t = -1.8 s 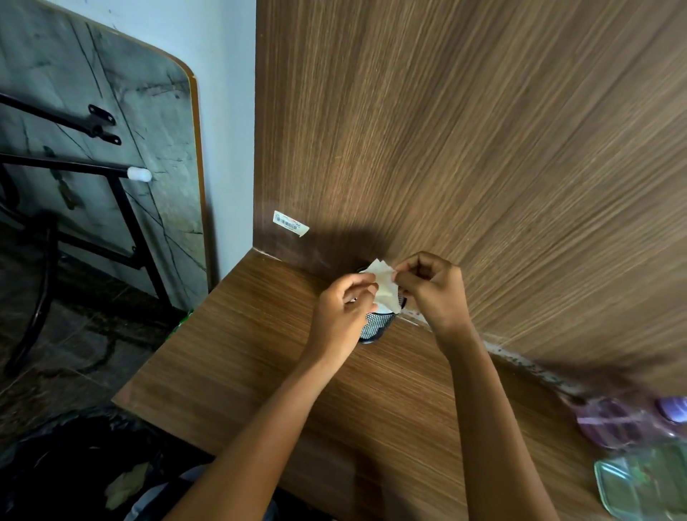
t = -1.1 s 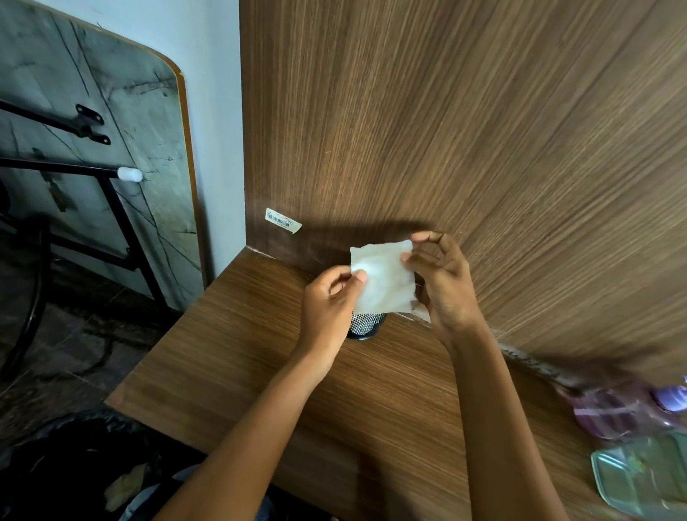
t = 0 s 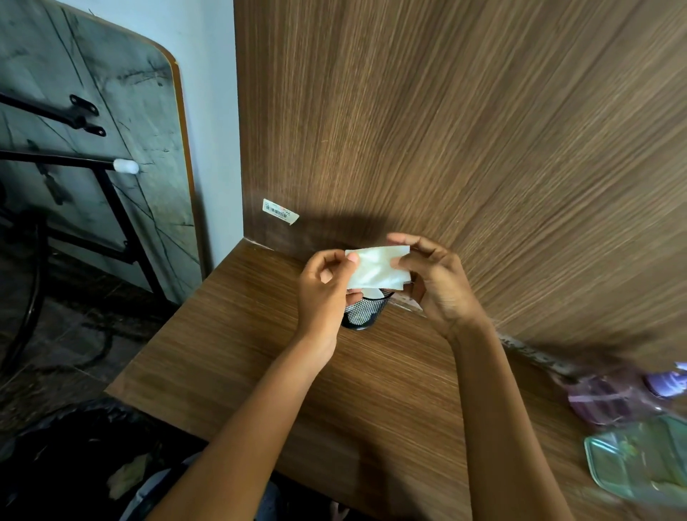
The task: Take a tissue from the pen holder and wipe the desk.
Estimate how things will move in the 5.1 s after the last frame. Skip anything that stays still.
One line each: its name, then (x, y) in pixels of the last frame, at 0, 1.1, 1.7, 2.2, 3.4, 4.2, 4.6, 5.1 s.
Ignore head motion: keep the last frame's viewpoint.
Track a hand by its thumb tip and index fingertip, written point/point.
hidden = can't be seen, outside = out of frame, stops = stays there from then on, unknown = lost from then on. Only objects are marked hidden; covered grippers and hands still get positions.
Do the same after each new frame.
white paper tissue: (378, 267) (538, 493) (477, 443) (483, 403) (508, 436) (526, 401) (445, 390) (526, 406)
black mesh pen holder: (365, 306) (365, 306) (365, 306) (365, 306) (365, 306) (365, 306) (374, 293) (365, 291)
left hand: (354, 251)/(352, 254) (462, 363)/(474, 365) (447, 349)/(460, 349) (439, 343)/(451, 344) (430, 338)/(441, 337) (402, 317)/(412, 315) (366, 281)/(366, 268) (367, 312)/(359, 291)
right hand: (391, 262)/(384, 239) (519, 506)/(534, 475) (429, 476)/(464, 416) (429, 406)/(473, 381) (458, 444)/(494, 410) (482, 396)/(515, 380) (391, 399)/(428, 369) (479, 405)/(509, 384)

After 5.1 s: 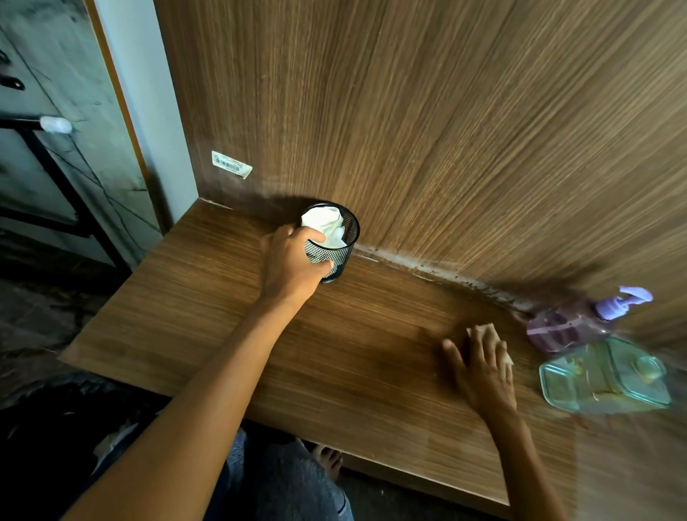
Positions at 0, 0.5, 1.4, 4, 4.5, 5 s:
white paper tissue: (488, 342) (444, 320) (432, 385) (456, 431) (443, 354) (432, 292)
black mesh pen holder: (328, 242) (329, 243) (338, 241) (382, 281) (386, 269) (364, 241)
left hand: (332, 263)/(322, 243) (333, 258)/(321, 245) (340, 253)/(328, 240) (383, 306)/(373, 288) (385, 285)/(374, 268) (363, 260)/(353, 243)
right hand: (445, 345)/(474, 324) (396, 330)/(435, 305) (382, 406)/(416, 367) (415, 460)/(423, 414) unknown

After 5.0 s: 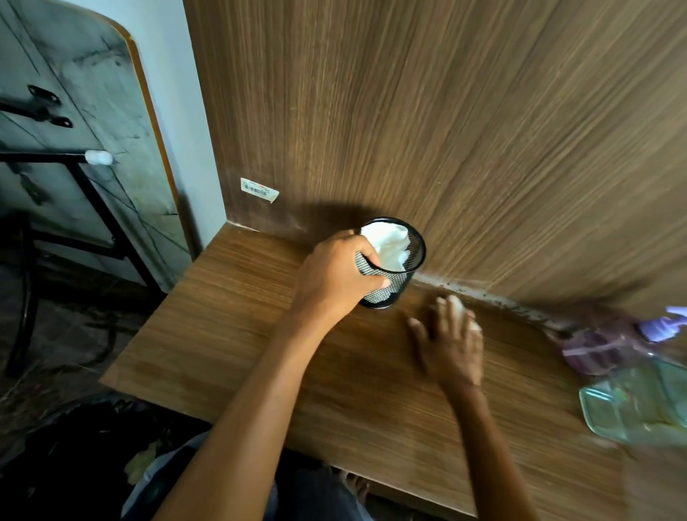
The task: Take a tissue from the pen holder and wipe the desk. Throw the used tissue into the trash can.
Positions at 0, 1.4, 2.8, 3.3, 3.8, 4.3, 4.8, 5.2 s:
white paper tissue: (458, 312) (586, 448) (294, 329) (135, 405) (115, 471) (124, 470) (120, 513) (120, 513)
black mesh pen holder: (389, 262) (380, 289) stops
left hand: (389, 282)/(379, 266) (395, 299)/(353, 244) (241, 416)/(237, 394) outside outside outside (11, 490)/(24, 481) (312, 383)/(324, 374)
right hand: (413, 320)/(441, 298) (564, 467)/(590, 446) (290, 430)/(261, 394) outside outside outside/(25, 511) (22, 490)/(4, 495) (344, 392)/(341, 384)

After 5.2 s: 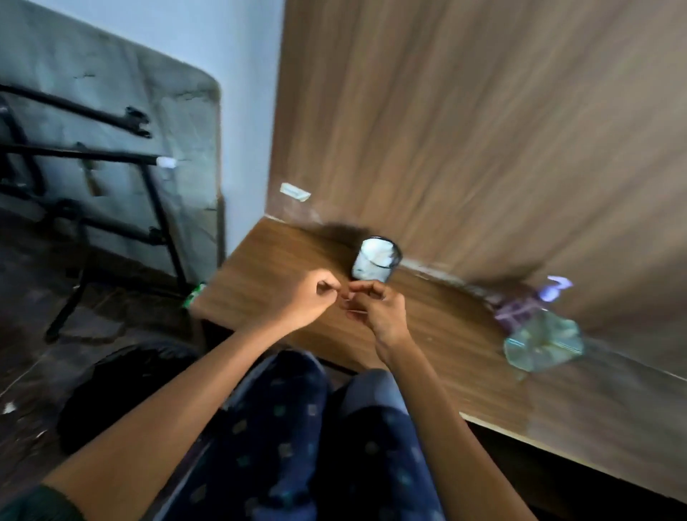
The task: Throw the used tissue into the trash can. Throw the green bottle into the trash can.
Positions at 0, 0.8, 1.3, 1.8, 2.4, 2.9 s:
green translucent bottle: (543, 343) (543, 343) (506, 331) (408, 309) (113, 331) (116, 404)
left hand: (330, 295)/(336, 292) (410, 337)/(420, 336) (412, 335)/(423, 332) (393, 331)/(422, 250) (103, 358)/(123, 288) (124, 419)/(97, 393)
right hand: (348, 299)/(348, 290) (524, 325)/(564, 312) (501, 322)/(528, 308) (388, 334)/(406, 260) (202, 324)/(214, 260) (167, 298)/(188, 298)

